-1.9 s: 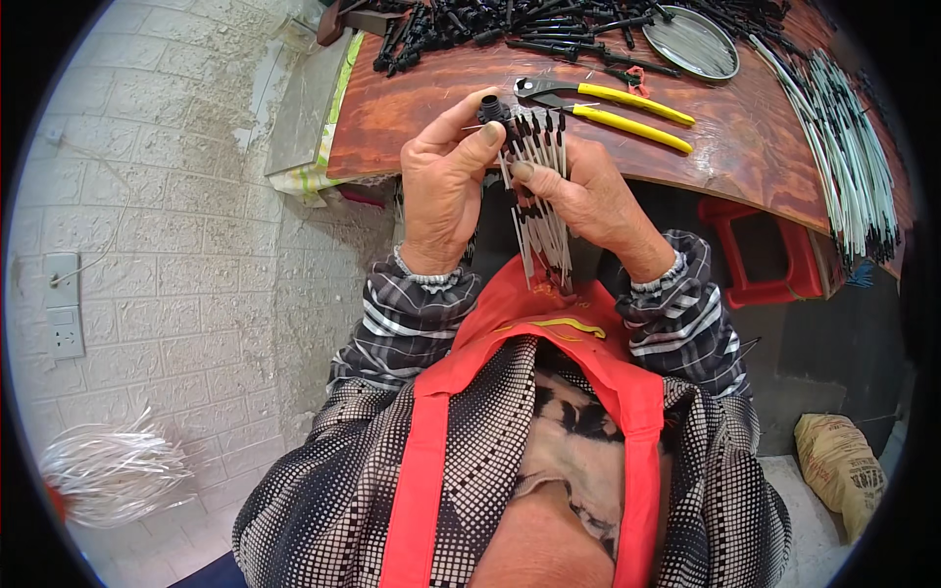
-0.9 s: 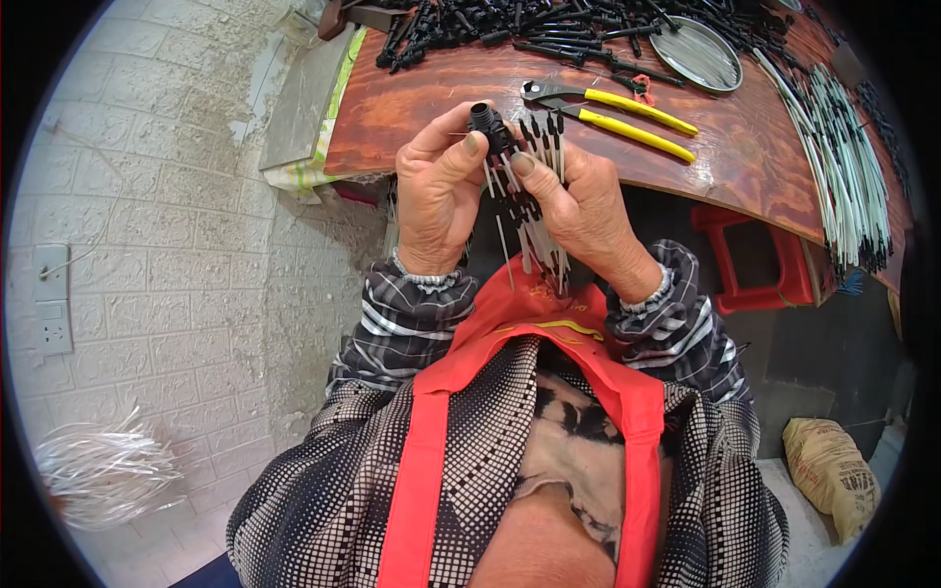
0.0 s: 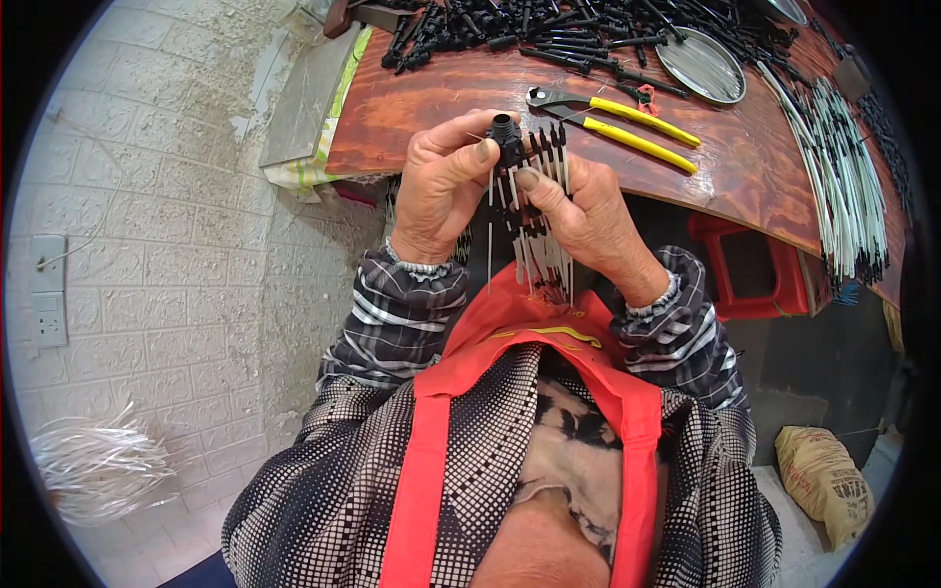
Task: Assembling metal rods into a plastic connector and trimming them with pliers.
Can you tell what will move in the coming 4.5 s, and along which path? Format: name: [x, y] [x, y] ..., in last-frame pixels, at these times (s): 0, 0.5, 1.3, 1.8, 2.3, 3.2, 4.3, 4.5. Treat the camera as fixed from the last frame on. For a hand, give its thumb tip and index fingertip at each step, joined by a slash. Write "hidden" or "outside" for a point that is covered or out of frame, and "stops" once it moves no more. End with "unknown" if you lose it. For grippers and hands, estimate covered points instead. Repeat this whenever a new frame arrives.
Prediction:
bundle of metal rods with black plastic connector: [528, 215] [526, 211] [515, 223] [512, 227] [512, 228] [549, 200] stops
left hand: [487, 148]/[500, 113] [467, 139]/[487, 109] [451, 162]/[471, 125] [447, 172]/[481, 137] [452, 170]/[483, 137] [506, 112]/[512, 83] [534, 126]/[524, 95] [517, 117]/[514, 96]
right hand: [521, 177]/[525, 183] [517, 171]/[521, 183] [508, 190]/[511, 205] [509, 197]/[515, 212] [508, 190]/[518, 207] [550, 154]/[553, 164] [537, 165]/[543, 163] [527, 171]/[533, 161]

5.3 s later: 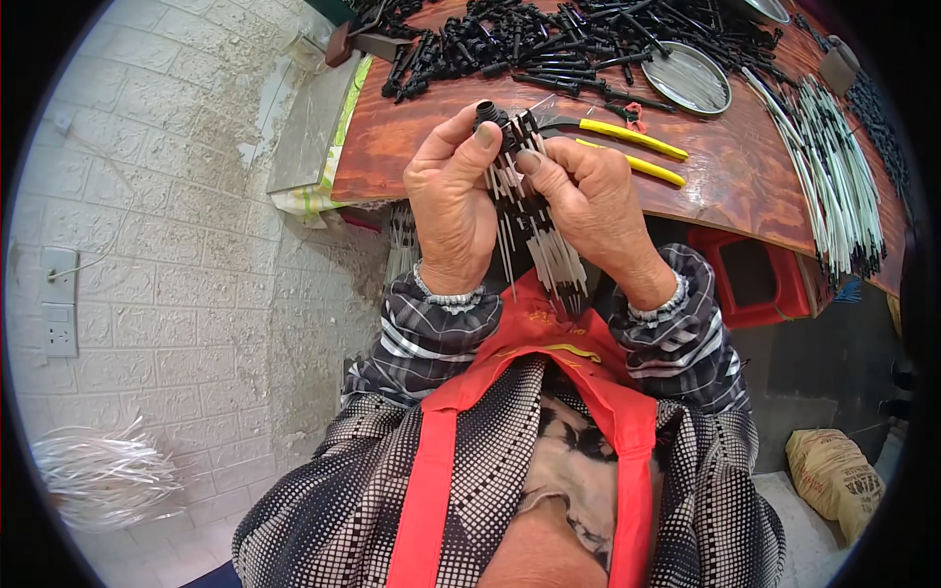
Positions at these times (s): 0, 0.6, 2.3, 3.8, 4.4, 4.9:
left hand: [479, 127]/[484, 108] [487, 124]/[504, 107] [490, 117]/[502, 95] [454, 137]/[483, 119] [478, 150]/[503, 128] [468, 148]/[500, 129]
right hand: [526, 157]/[532, 173] [529, 161]/[530, 165] [520, 156]/[529, 171] [519, 166]/[516, 156] [525, 179]/[532, 183] [525, 181]/[522, 179]

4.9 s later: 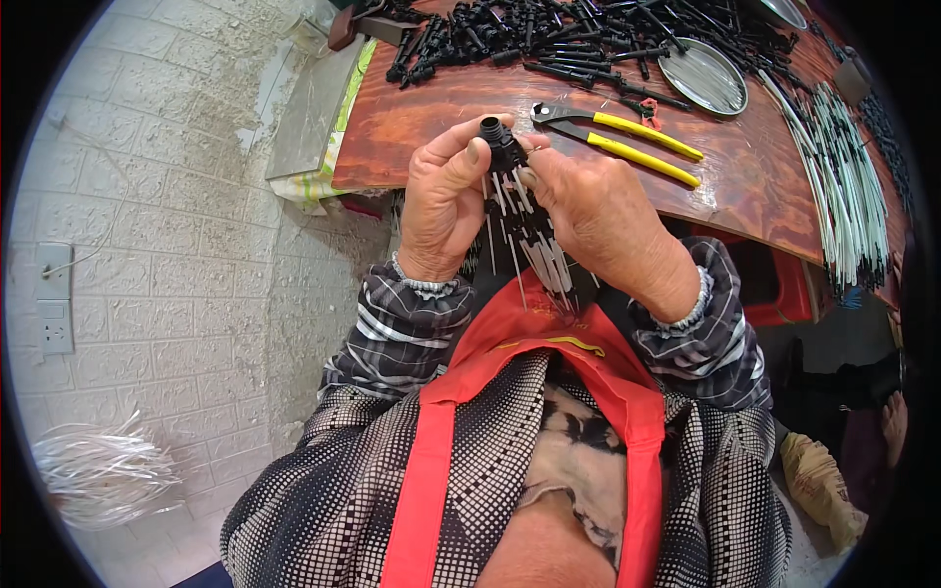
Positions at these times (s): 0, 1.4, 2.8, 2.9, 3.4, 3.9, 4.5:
bundle of metal rods with black plastic connector: [526, 218] [512, 244] [491, 239] [493, 243] [496, 248] [502, 251] [502, 265]
yellow-handled pliers: [615, 132] [615, 132] [632, 165] [633, 162] [628, 166] [643, 169] [624, 166]
left hand: [476, 143]/[510, 121] [472, 193]/[549, 160] [451, 190]/[512, 123] [453, 193]/[517, 131] [461, 191]/[524, 144] [477, 200]/[534, 151] [540, 249]/[539, 158]
right hand: [535, 178]/[532, 175] [524, 235]/[506, 159] [659, 178]/[600, 112] [664, 172]/[595, 100] [642, 176]/[590, 108] [641, 166]/[623, 128] [649, 191]/[589, 102]

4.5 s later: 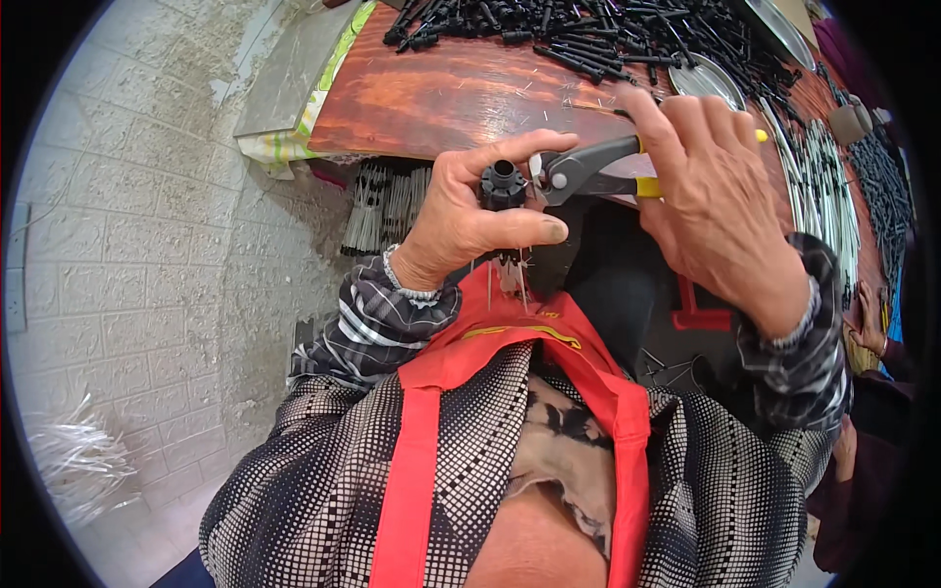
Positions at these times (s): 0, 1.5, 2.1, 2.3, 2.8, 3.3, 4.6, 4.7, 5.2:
bundle of metal rods with black plastic connector: [507, 247] [518, 242] [530, 260] [522, 249] [523, 251] [534, 250] [535, 231] stops
yellow-handled pliers: [644, 166] [651, 181] [635, 197] [629, 191] [643, 194] [649, 210] [645, 192] [644, 189] [644, 180]
left hand: [550, 235]/[559, 143] [564, 227]/[564, 148] [544, 262]/[571, 159] [531, 239]/[567, 154] [535, 229]/[564, 152] [522, 230]/[574, 167] [529, 185]/[576, 152] [526, 178]/[578, 149] [493, 154]/[581, 145]
right hand: [661, 193]/[630, 99] [669, 193]/[683, 121] [639, 222]/[653, 216] [642, 214]/[653, 204] [653, 211]/[672, 197] [641, 246]/[663, 245] [653, 216]/[648, 175] [646, 212]/[644, 175] [654, 183]/[670, 165]

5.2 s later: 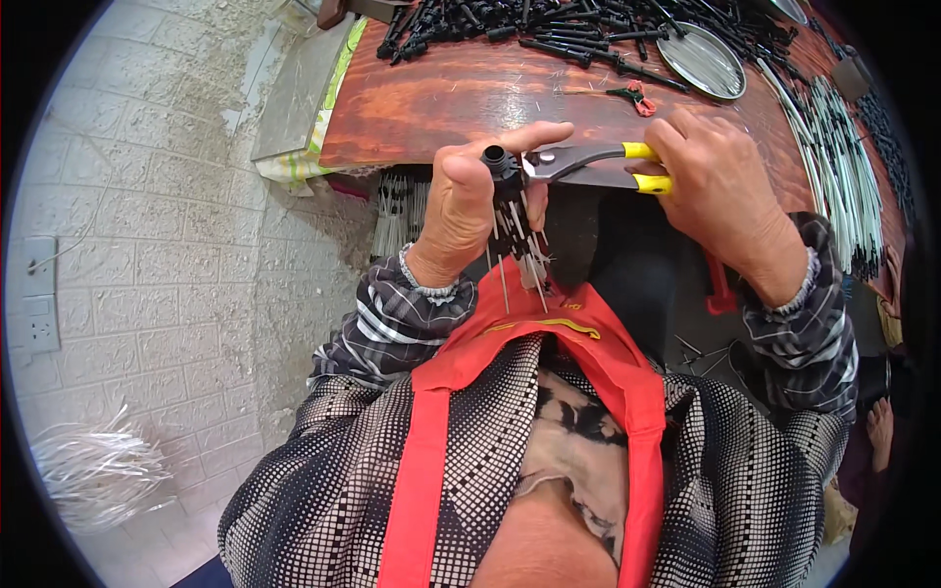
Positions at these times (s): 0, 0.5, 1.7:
bundle of metal rods with black plastic connector: [513, 225] [512, 230] [490, 222]
yellow-handled pliers: [631, 166] [654, 157] [554, 181]
left hand: [455, 165]/[564, 138] [457, 174]/[559, 131] [393, 178]/[503, 81]
right hand: [649, 167]/[663, 147] [675, 148]/[691, 131] [511, 238]/[513, 206]

